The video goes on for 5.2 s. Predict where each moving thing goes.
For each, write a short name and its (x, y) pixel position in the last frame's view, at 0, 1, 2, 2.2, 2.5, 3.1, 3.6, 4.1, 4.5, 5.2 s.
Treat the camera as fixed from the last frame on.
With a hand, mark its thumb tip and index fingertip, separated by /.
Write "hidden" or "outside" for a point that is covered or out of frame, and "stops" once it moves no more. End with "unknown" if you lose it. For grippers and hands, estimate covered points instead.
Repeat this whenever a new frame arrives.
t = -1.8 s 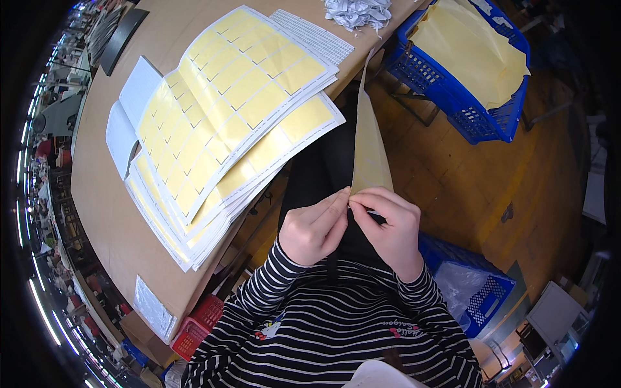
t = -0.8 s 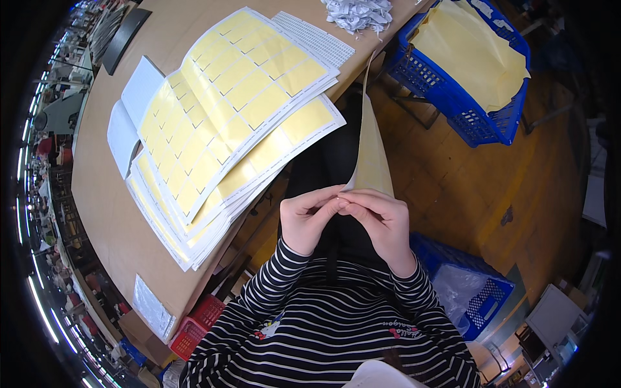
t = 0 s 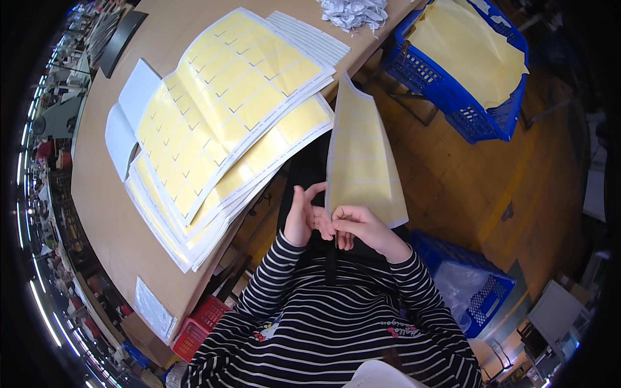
yellow backing sheet: (363, 160) (379, 180) (374, 179) stops
left hand: (299, 185)/(329, 187) (359, 229)/(361, 216) (343, 215)/(346, 204) (344, 212)/(344, 198) (345, 214)/(347, 198) (333, 208)/(335, 189) (330, 206)/(332, 189) (325, 205)/(327, 187) (325, 203)/(326, 187) (324, 198)/(324, 189)
right hand: (335, 220)/(335, 227) (363, 216)/(363, 214) (349, 211)/(348, 209) (350, 208)/(355, 201) (351, 208)/(360, 198) (346, 202)/(353, 181) (337, 201)/(341, 185) (334, 197)/(342, 182) (337, 196)/(344, 169) (334, 198)/(336, 176)

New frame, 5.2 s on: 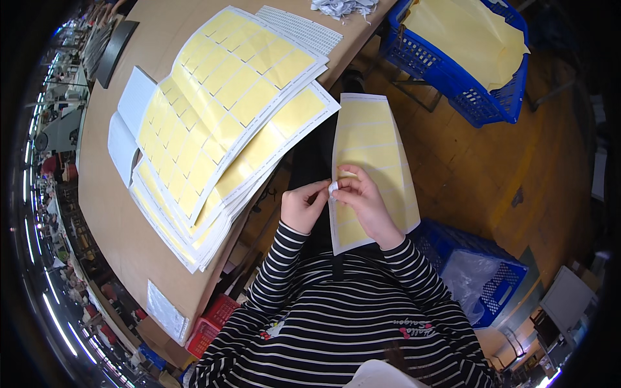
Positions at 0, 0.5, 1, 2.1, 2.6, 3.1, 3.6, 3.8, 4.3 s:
yellow backing sheet: (374, 165) (384, 164) (381, 169) (357, 202) (365, 192) (380, 201) (385, 188) (392, 187) (386, 194)
white sticker trim strips: (334, 187) (358, 182) (404, 177) (347, 173) (364, 160) (369, 158) (490, 170) (527, 189) (410, 152)
left hand: (327, 190)/(327, 181) (340, 186)/(337, 185) (322, 180)/(321, 182) (317, 198)/(313, 153) (333, 137)/(338, 128) (352, 161)/(363, 151) (322, 163)/(333, 159) (314, 164)/(323, 161) (340, 159)/(343, 152)
right hand: (337, 190)/(338, 168) (357, 185)/(357, 175) (427, 175)/(429, 169) (347, 151)/(338, 123) (359, 156)/(359, 132) (375, 154)/(378, 139) (511, 161)/(507, 150) (546, 185)/(543, 174) (367, 185)/(357, 173)

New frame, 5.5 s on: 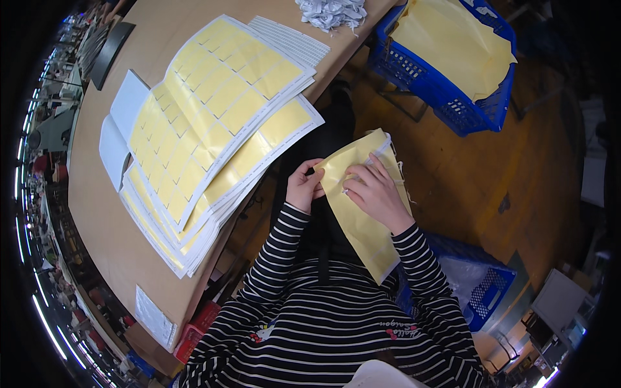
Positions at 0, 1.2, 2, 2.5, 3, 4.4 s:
yellow backing sheet: (367, 209) (359, 205) (361, 200) (364, 198) (465, 170) (382, 182)
white sticker trim strips: (383, 155) (381, 157) (399, 167) (500, 177) (458, 240) (458, 195)
left hand: (322, 170)/(324, 162) (318, 164)/(315, 158) (305, 173)/(306, 170) (272, 185)/(275, 182) (366, 172)/(365, 130) (366, 216)/(367, 202)
right hand: (352, 193)/(341, 182) (347, 189)/(336, 178) (410, 171)/(407, 164) (521, 173)/(516, 165) (468, 240)/(444, 234) (483, 178)/(483, 167)

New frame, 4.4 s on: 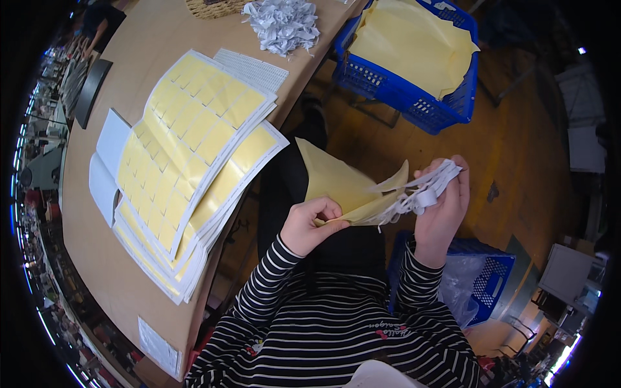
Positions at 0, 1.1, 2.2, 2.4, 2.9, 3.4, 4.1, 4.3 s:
yellow backing sheet: (349, 191) (368, 219) (381, 166) (414, 180) (369, 201) (329, 238) (386, 225) (359, 213)
white sticker trim strips: (425, 192) (432, 205) (495, 207) (563, 222) (548, 144) (358, 158) (514, 140) (558, 68)
left hand: (342, 226)/(340, 212) (354, 241)/(368, 202) (290, 175)/(311, 162) (330, 172)/(348, 157) (279, 218)/(287, 207) (271, 256)/(265, 233) (324, 266)/(333, 254) (314, 268)/(321, 253)
right hand: (448, 171)/(446, 160) (463, 172)/(455, 177) (531, 203)/(529, 185) (584, 230)/(586, 213) (571, 140)/(566, 127) (380, 130)/(364, 105) (571, 86)/(570, 72) unknown

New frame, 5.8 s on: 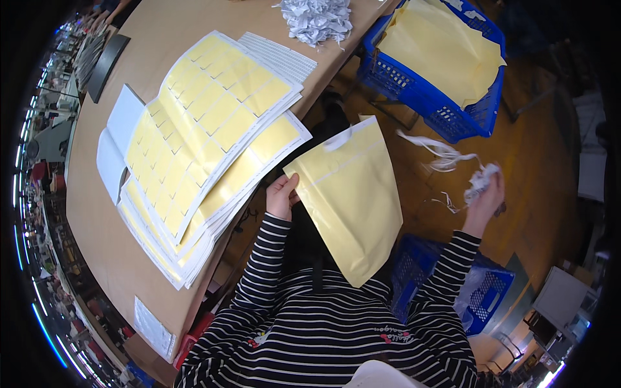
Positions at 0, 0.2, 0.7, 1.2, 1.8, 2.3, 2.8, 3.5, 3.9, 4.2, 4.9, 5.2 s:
yellow backing sheet: (351, 199) (357, 200) (353, 200) (346, 209) (335, 206) (333, 202) (342, 196) (360, 204) (359, 211) (351, 215) (351, 212) (357, 213)
white sticker trim strips: (475, 179) (481, 185) (384, 173) (427, 179) (504, 174) (565, 180) (418, 234) (443, 231) (532, 206) (375, 141) (387, 145) (388, 159)
left hand: (295, 173)/(300, 177) (303, 179)/(310, 180) (313, 182)/(317, 183) (294, 197)/(299, 196) (265, 213)/(266, 217) (262, 200)/(263, 197) (284, 233)/(285, 215) (323, 151)/(333, 149) (323, 196)/(326, 164) (329, 209)/(328, 179) (324, 214)/(322, 189) (321, 215)/(320, 192)
right hand: (489, 170)/(491, 160) (478, 188)/(487, 172) (341, 207)/(332, 193) (441, 168)/(441, 157) (532, 169)/(527, 162) (590, 197)/(590, 191) (427, 205)/(418, 204) (442, 230)/(430, 207) (497, 185)/(503, 167) (337, 147)/(335, 133) (352, 143)/(353, 130) (334, 169)/(335, 160)

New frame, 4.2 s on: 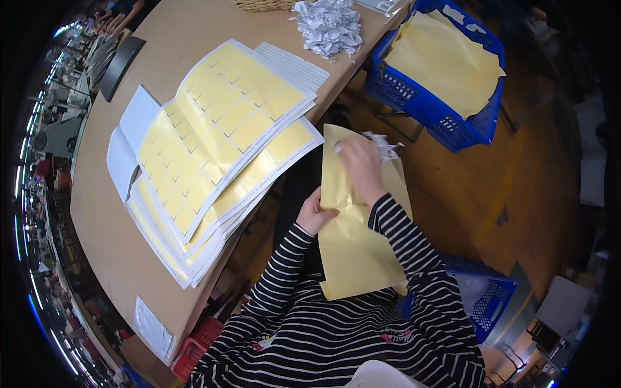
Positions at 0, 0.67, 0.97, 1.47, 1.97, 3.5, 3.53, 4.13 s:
yellow backing sheet: (359, 218) (359, 216) (365, 217) (364, 218) (368, 230) (456, 158) (457, 148) (459, 68)
white sticker trim strips: (382, 148) (393, 153) (394, 165) (401, 174) (397, 179) (490, 227) (488, 233) (481, 231)
left hand: (338, 214)/(337, 186) (332, 218)/(331, 195) (329, 220)/(328, 198) (327, 222)/(326, 201) (330, 229)/(331, 210) (415, 142)/(421, 121) (424, 120)/(429, 95) (432, 110)/(424, 94)
right hand: (346, 154)/(344, 141) (360, 151)/(361, 138) (343, 175)/(344, 166) (353, 194)/(352, 184) (353, 202)/(352, 191) (500, 239)/(504, 235) (502, 247)/(504, 244) (504, 252)/(504, 244)

